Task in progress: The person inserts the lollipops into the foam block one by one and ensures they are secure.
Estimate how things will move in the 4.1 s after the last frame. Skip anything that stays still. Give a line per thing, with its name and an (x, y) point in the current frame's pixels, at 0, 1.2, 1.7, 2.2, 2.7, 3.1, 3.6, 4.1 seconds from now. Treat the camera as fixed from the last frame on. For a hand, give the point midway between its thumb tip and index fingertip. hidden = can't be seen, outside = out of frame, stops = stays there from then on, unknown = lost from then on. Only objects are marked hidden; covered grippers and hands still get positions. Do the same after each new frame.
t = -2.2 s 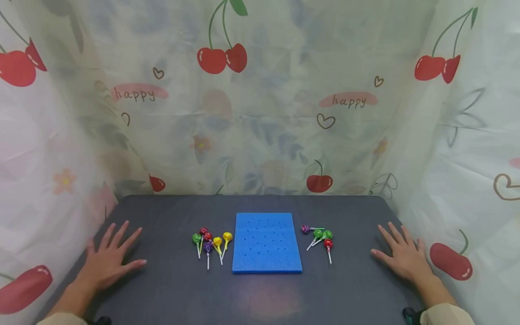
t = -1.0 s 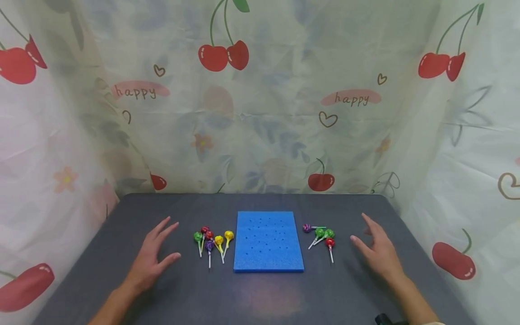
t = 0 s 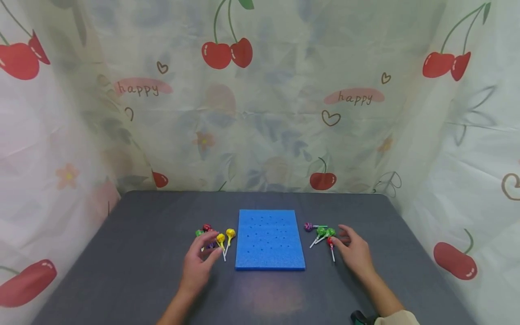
red lollipop: (331, 242) (330, 241) (327, 232) (317, 214) (304, 206) (302, 213) (309, 220) (304, 219)
left hand: (222, 236) (242, 249) stops
right hand: (332, 229) (326, 236) (323, 228) (313, 211) (304, 201) (300, 206) (310, 205) (307, 213)

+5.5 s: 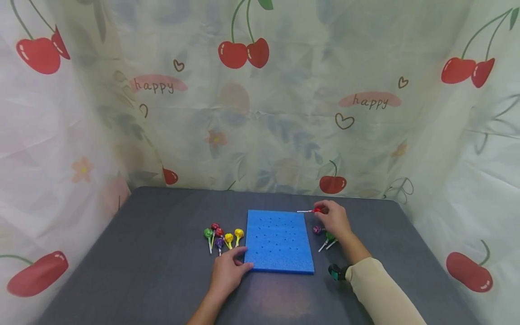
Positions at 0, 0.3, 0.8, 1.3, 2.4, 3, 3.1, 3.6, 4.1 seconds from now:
red lollipop: (317, 210) (312, 211) (306, 211) (302, 209) (294, 209) stops
right hand: (313, 208) (309, 209) (302, 209) (298, 207) (291, 204) (295, 203) (296, 203) (305, 208) (312, 220)

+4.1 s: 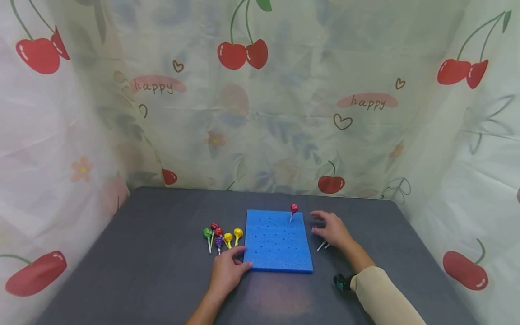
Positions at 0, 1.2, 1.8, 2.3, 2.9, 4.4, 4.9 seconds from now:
purple lollipop: hidden (314, 224) (311, 215) (307, 212) (302, 212) (298, 215) (298, 216)
right hand: (310, 220) (310, 223) (307, 213) (304, 209) (299, 209) stops

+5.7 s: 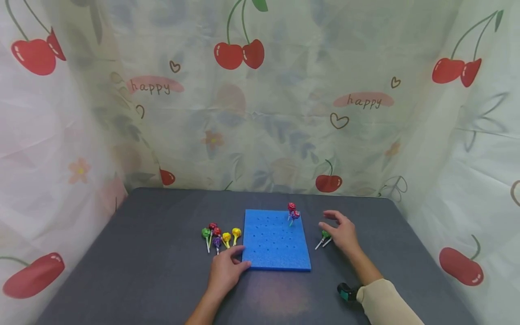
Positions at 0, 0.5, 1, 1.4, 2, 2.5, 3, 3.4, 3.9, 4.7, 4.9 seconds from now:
green lollipop: (326, 234) (326, 234) (325, 232) (325, 225) (318, 220) (312, 219) (308, 220) (306, 220) (301, 219) (296, 221) (295, 221)
right hand: (320, 216) (323, 224) (323, 225) (321, 219) (315, 215) (308, 215) (304, 215) (302, 216) (300, 218) (296, 219) (296, 220)

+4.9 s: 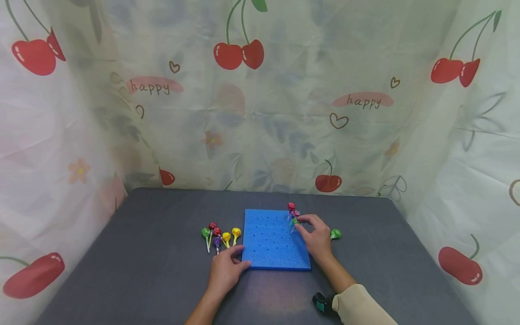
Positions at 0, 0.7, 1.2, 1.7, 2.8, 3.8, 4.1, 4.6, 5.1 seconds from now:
green lollipop: (336, 235) (336, 235) (336, 235) (336, 235) (335, 234) (329, 226) (324, 221) (307, 226) (299, 230)
right hand: (295, 220) (295, 220) (302, 218) (319, 221) (333, 226) (326, 220) (322, 215) (305, 222) (296, 226)

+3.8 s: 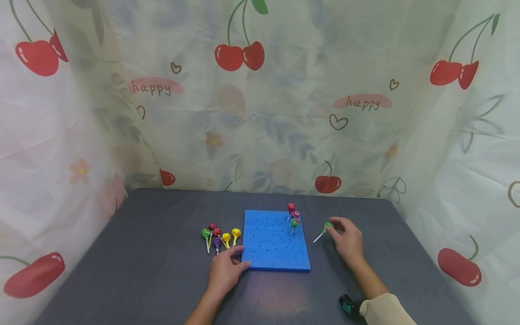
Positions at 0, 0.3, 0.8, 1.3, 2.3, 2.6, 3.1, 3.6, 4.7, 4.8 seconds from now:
green lollipop: (328, 227) (324, 221) (307, 226) (299, 230) (291, 235) stops
right hand: (326, 221) (321, 216) (305, 222) (296, 227) (287, 233) (286, 233) (291, 226) (303, 221) (299, 230) (299, 231)

